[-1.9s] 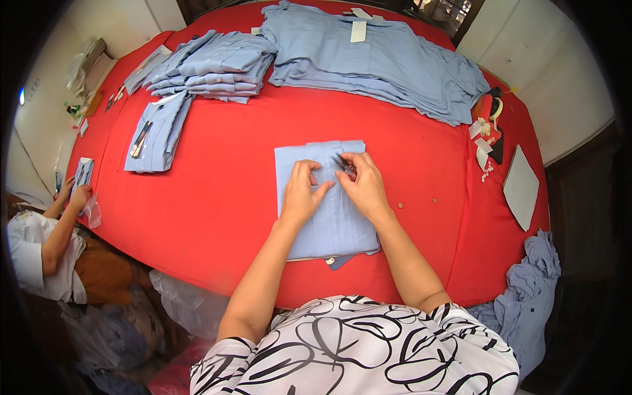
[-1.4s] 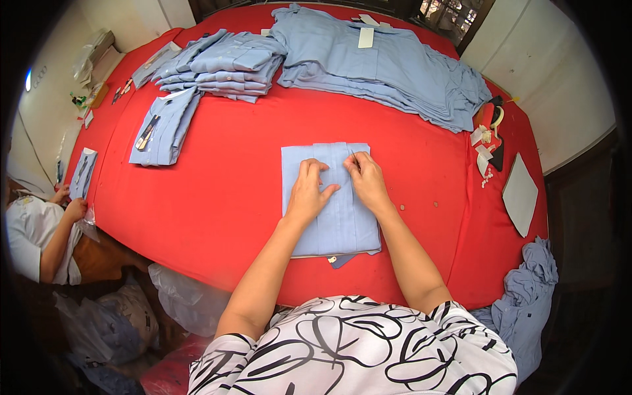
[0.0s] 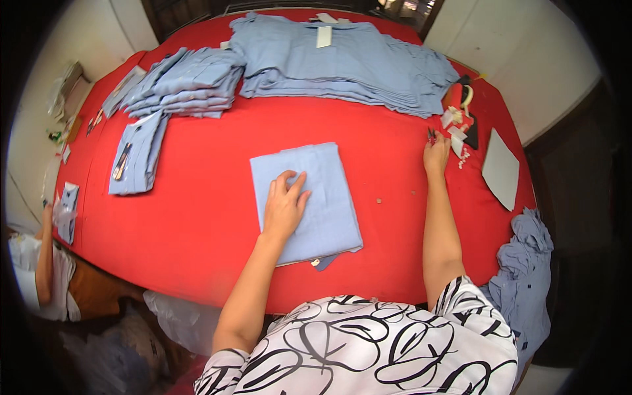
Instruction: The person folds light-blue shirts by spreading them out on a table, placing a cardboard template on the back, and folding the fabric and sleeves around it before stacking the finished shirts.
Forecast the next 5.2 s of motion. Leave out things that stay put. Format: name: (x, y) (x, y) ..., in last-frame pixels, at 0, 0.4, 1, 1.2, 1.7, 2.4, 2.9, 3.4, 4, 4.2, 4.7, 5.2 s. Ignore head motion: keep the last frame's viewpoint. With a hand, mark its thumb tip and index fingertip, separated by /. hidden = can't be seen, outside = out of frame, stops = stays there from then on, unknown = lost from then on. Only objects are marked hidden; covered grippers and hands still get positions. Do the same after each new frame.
folded light-blue shirt with tag: (308, 204) (308, 204) (312, 230) (299, 246) (291, 232) (292, 233) (292, 234) (292, 233) (300, 236) (261, 223) (146, 158) (151, 168)
left hand: (310, 195)/(305, 177) (291, 243)/(279, 241) (236, 248)/(248, 234) (212, 223)/(224, 214) (251, 182)/(249, 171) (281, 248)/(270, 226) (274, 243)/(268, 239) (294, 270)/(289, 245) (256, 194)/(251, 172) (209, 186)/(210, 167) (119, 129)/(123, 119) (129, 139)/(131, 133)
right hand: (428, 141)/(436, 130) (393, 177)/(397, 179) (392, 215)/(383, 206) (381, 194)/(376, 189) (327, 185)/(326, 169) (329, 190)/(325, 180) (329, 189)/(325, 181) (330, 188)/(325, 181) (334, 202)/(327, 186) (292, 187)/(284, 171) (153, 131)/(155, 112) (245, 103)/(245, 106)

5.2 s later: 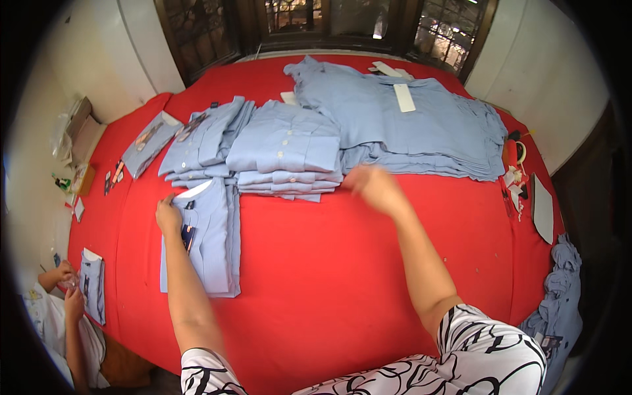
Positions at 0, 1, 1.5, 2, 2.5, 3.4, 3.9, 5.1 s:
light-blue shirt with tag: (407, 115) (386, 325) (380, 365) (399, 254) (401, 261) (395, 277) (394, 272) (398, 289)
left hand: (170, 204)/(171, 195) (410, 296)/(403, 271) (290, 380)/(284, 374) (383, 200)/(425, 146) (339, 331)/(325, 320) (354, 292)/(348, 275) (306, 237)/(289, 224) (307, 342)/(297, 335)
right hand: (352, 182)/(348, 183) (462, 337)/(458, 332) (477, 364)/(470, 366) (533, 196)/(530, 185) (489, 300)/(500, 287) (491, 228)/(491, 218) (479, 199)/(486, 187) (558, 223)/(554, 211)

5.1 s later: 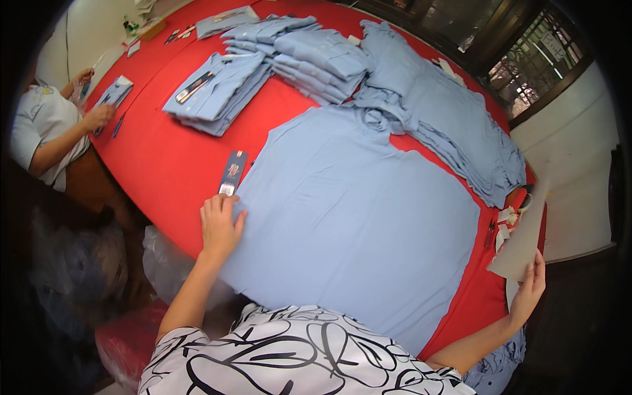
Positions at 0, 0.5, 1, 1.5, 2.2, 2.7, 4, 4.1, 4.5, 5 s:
light-blue shirt with tag: (351, 222) (351, 222) (351, 222) (351, 222) (351, 222) (348, 226) (336, 242) (339, 245) (352, 249) (352, 256)
cardboard template: (523, 237) (300, 199) (296, 198) stops
left hand: (241, 212)/(237, 198) (237, 207)/(230, 206) (227, 206)/(222, 195) (302, 207)/(292, 179) (302, 209)/(288, 180) (301, 208)/(288, 178) (260, 187)/(269, 162) (262, 189)/(272, 162) (268, 199)/(275, 193) (260, 214)/(285, 188)
right hand: (530, 264)/(531, 250) (368, 179)/(364, 173) (362, 177)/(357, 170) (358, 175)/(352, 170) (357, 177)/(350, 168) (380, 139)/(384, 130) (291, 204)/(289, 182) (322, 203)/(311, 190) (485, 261)/(489, 258) (454, 267)/(462, 255)

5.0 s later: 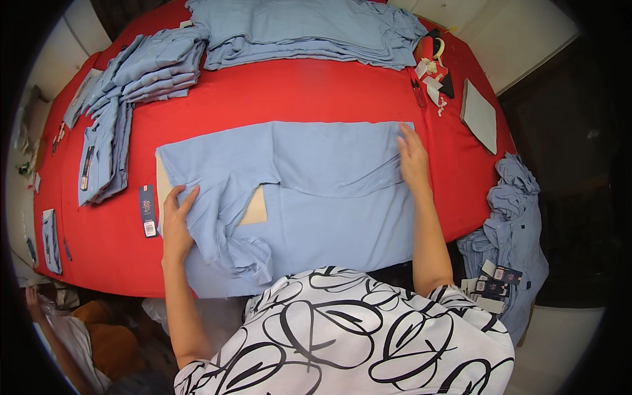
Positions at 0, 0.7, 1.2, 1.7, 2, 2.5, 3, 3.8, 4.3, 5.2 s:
light-blue shirt with tag: (296, 197) (302, 203) (299, 204) (288, 204) (287, 208) (280, 216) (292, 207) (294, 206) (296, 206) (304, 171)
left hand: (195, 222)/(195, 186) (187, 222)/(191, 188) (183, 226)/(188, 189) (186, 224)/(189, 192) (192, 220)/(197, 200) (205, 213)/(197, 205) (211, 217)/(191, 199) (212, 217)/(194, 200) (192, 205)/(190, 202) (193, 183)/(185, 172)
right hand: (401, 143)/(402, 128) (426, 168)/(425, 163) (424, 174)/(421, 163) (376, 157)/(381, 138) (275, 282)/(257, 276) (289, 249)/(272, 236) (291, 244)/(283, 227) (303, 318)/(296, 297) (272, 317)/(269, 313) (399, 227)/(403, 220)

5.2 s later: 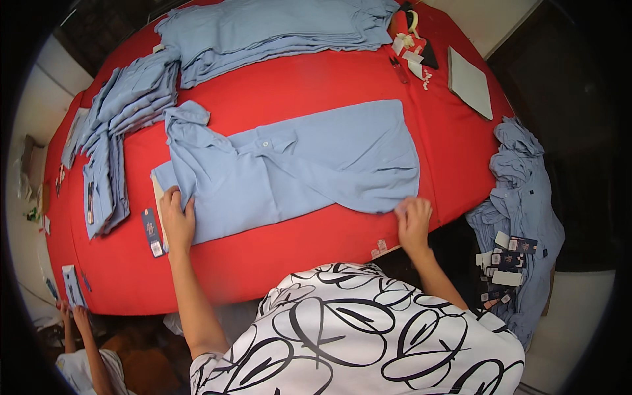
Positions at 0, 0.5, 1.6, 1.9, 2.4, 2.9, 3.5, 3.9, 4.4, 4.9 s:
light-blue shirt with tag: (291, 170) (277, 170) (265, 174) (264, 173) (263, 173) (255, 172) (243, 174) (262, 170) (269, 170) (274, 169)
left hand: (188, 199)/(179, 191) (176, 200)/(169, 196) (186, 183)/(177, 184) (185, 183)/(177, 186) (186, 182)/(178, 185) (187, 187)/(178, 185) (187, 192)/(180, 189) (181, 191)/(180, 185) (206, 167)/(196, 155) (211, 138)/(204, 138)
right hand: (399, 211)/(402, 204) (398, 103)/(402, 102) (271, 153)/(264, 152) (271, 153)/(265, 151) (265, 151)/(266, 149) (226, 248)/(209, 240) (289, 177)/(271, 183) (290, 178)/(291, 166) (303, 170)/(297, 158) (313, 171)/(304, 149)

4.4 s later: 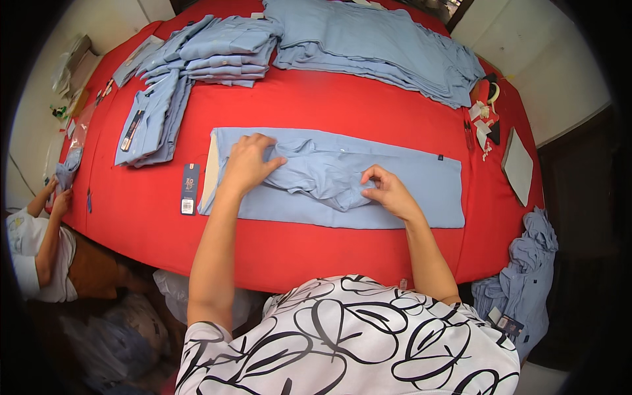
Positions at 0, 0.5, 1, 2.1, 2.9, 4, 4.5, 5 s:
light-blue shirt with tag: (334, 180) (337, 181) (335, 184) (314, 180) (257, 171) (342, 176) (336, 175) (336, 171)
left hand: (275, 152)/(268, 137) (287, 127)/(280, 123) (357, 196)/(359, 171) (385, 202)/(380, 182) (217, 161)/(203, 154) (287, 203)/(273, 188) (293, 207)/(296, 190) (303, 220)/(294, 196)
right hand: (362, 192)/(361, 179) (373, 196)/(371, 174) (447, 208)/(462, 206) (407, 186)/(407, 187) (355, 202)/(347, 192) (289, 203)/(285, 177) (374, 134)/(370, 128) (381, 137)/(391, 133)

